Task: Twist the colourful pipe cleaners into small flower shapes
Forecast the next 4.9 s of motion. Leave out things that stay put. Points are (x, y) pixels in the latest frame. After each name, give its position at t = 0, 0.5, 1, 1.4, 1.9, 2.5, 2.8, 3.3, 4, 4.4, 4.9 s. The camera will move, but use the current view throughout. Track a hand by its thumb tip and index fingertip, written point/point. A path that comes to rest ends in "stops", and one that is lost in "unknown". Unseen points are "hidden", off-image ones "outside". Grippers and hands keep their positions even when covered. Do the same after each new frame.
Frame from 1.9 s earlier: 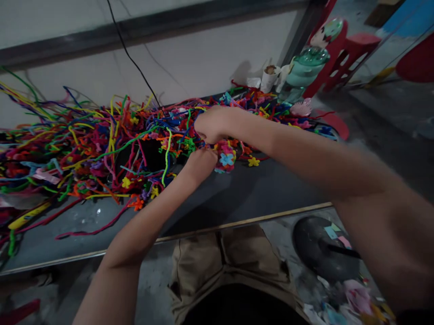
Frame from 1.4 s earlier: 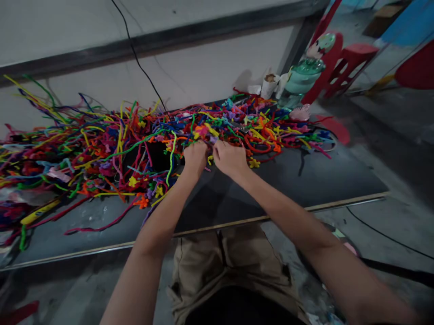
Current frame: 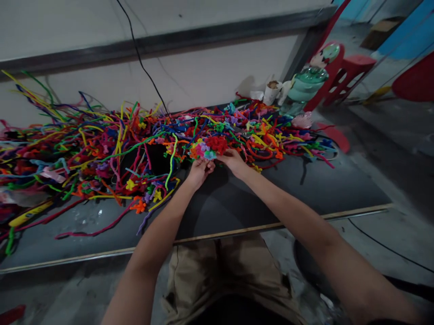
multicoloured pipe cleaner flower bouquet: (208, 149) (212, 150) (210, 152) (209, 148) (204, 151) (205, 151) (197, 147) (199, 148) (204, 149) stops
left hand: (211, 156)/(209, 163) (215, 159)/(214, 165) (212, 160)/(211, 166) (213, 156)/(214, 164) (210, 153)/(209, 168) (207, 159)/(209, 170) (203, 152)/(208, 163) (204, 152)/(210, 163) (211, 154)/(211, 166) (214, 155)/(212, 168) (206, 162)/(206, 162)
right hand: (209, 155)/(215, 156) (209, 155)/(219, 163) (209, 157)/(219, 164) (209, 154)/(218, 164) (209, 160)/(211, 163) (210, 156)/(212, 159) (220, 155)/(214, 145) (254, 171)/(241, 168) (209, 155)/(211, 161) (212, 157)/(214, 162) (216, 157)/(217, 159)

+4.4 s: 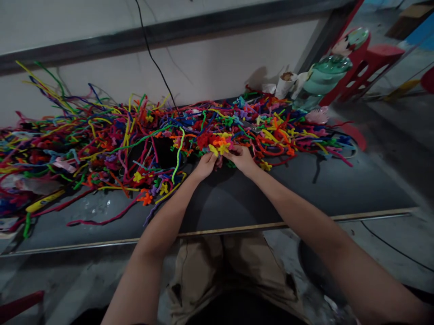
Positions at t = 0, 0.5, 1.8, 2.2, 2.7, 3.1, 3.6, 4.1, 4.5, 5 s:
multicoloured pipe cleaner flower bouquet: (215, 144) (214, 144) (195, 138) (203, 142) (203, 138) (208, 143) (210, 143) (215, 146) (212, 151) (217, 145)
left hand: (221, 149)/(219, 163) (213, 156)/(213, 157) (208, 145)/(203, 147) (213, 148)/(209, 148) (213, 146)/(207, 149) (215, 149)/(210, 154) (218, 150)/(212, 152) (219, 156)/(212, 154) (214, 163)/(209, 161) (220, 156)/(215, 157)
right hand: (219, 151)/(221, 156) (223, 151)/(224, 154) (232, 140)/(234, 126) (222, 147)/(238, 117) (261, 93)/(261, 103) (217, 148)/(216, 149) (218, 146)/(217, 150) (218, 153)/(225, 156) (213, 160)/(225, 162) (216, 154)/(224, 156)

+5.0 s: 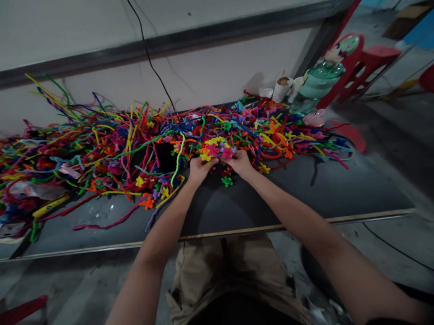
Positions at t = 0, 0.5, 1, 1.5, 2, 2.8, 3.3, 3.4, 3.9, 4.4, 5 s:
multicoloured pipe cleaner flower bouquet: (216, 150) (213, 148) (214, 146) (219, 147) (218, 148) (218, 149) (222, 164) (223, 164) (220, 164) (284, 132) (299, 143)
left hand: (220, 160)/(215, 161) (217, 155)/(214, 160) (218, 152)/(217, 161) (219, 157)/(216, 159) (218, 158)/(216, 159) (216, 159)/(213, 163) (220, 168)/(221, 163) (220, 168)/(221, 161) (218, 169)/(218, 159) (218, 161)/(220, 154) (181, 136)/(186, 134)
right hand: (216, 159)/(223, 161) (217, 156)/(221, 158) (216, 154)/(219, 158) (216, 153)/(222, 158) (219, 154)/(224, 160) (219, 155)/(225, 155) (216, 175)/(212, 147) (217, 173)/(215, 142) (214, 181)/(209, 153) (268, 150)/(279, 116) (278, 152)/(299, 122)

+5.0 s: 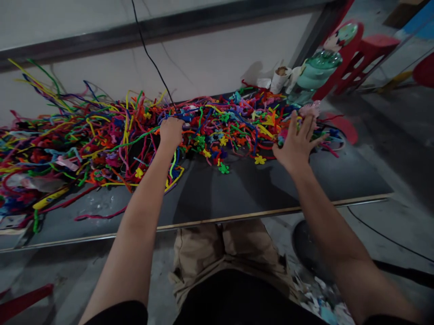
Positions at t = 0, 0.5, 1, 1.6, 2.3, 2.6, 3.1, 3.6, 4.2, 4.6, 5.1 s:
yellow pipe cleaner: hidden hidden (159, 50) (271, 45) (253, 150) (244, 145) (244, 150) (253, 146) (246, 147) (247, 153) (243, 154)
pink pipe cleaner: hidden hidden (139, 51) (174, 98) (174, 113) stops
right hand: (274, 142)/(294, 113) (259, 151)/(257, 136) (230, 143)/(228, 131) (248, 85)/(241, 87) (216, 145)/(212, 145) (218, 143)/(214, 145) (220, 143)/(215, 143) (233, 136)/(228, 136) (227, 142)/(222, 142) (223, 142)/(220, 144) (216, 153)/(212, 153)

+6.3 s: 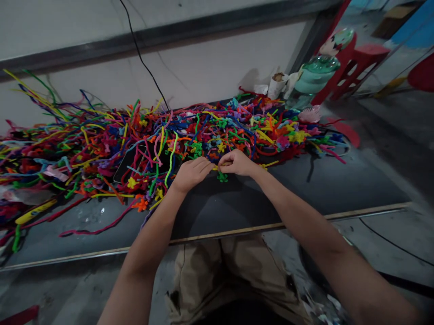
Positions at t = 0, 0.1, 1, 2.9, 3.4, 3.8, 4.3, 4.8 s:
yellow pipe cleaner: (244, 167) (244, 165) (240, 164) (234, 160) (235, 163) (233, 162) (237, 161) (231, 157)
left hand: (210, 167)/(215, 165) (210, 165)/(212, 166) (211, 163)/(214, 159) (207, 152)/(206, 160) (205, 149)/(202, 158) (205, 150)/(204, 156) (206, 151)/(205, 155) (215, 158)/(212, 163)
right hand: (219, 170)/(217, 171) (218, 168)/(215, 168) (214, 163)/(214, 168) (212, 153)/(210, 148) unknown

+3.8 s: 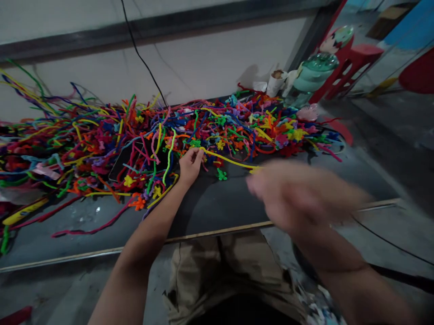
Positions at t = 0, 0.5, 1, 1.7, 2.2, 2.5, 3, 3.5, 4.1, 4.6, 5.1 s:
yellow pipe cleaner: (230, 161) (234, 159) (228, 156) (223, 155) (221, 164) (231, 158) (224, 157) (228, 157) (225, 161) (223, 158) (223, 159)
left hand: (202, 149)/(200, 155) (203, 149)/(202, 153) (212, 157)/(209, 161) (202, 154)/(204, 152) (204, 161)/(211, 158) (209, 160)/(209, 162) (206, 161)/(211, 158) (207, 155)/(207, 161) (209, 156)/(209, 159) (209, 155)/(209, 157) (206, 154)/(207, 151)

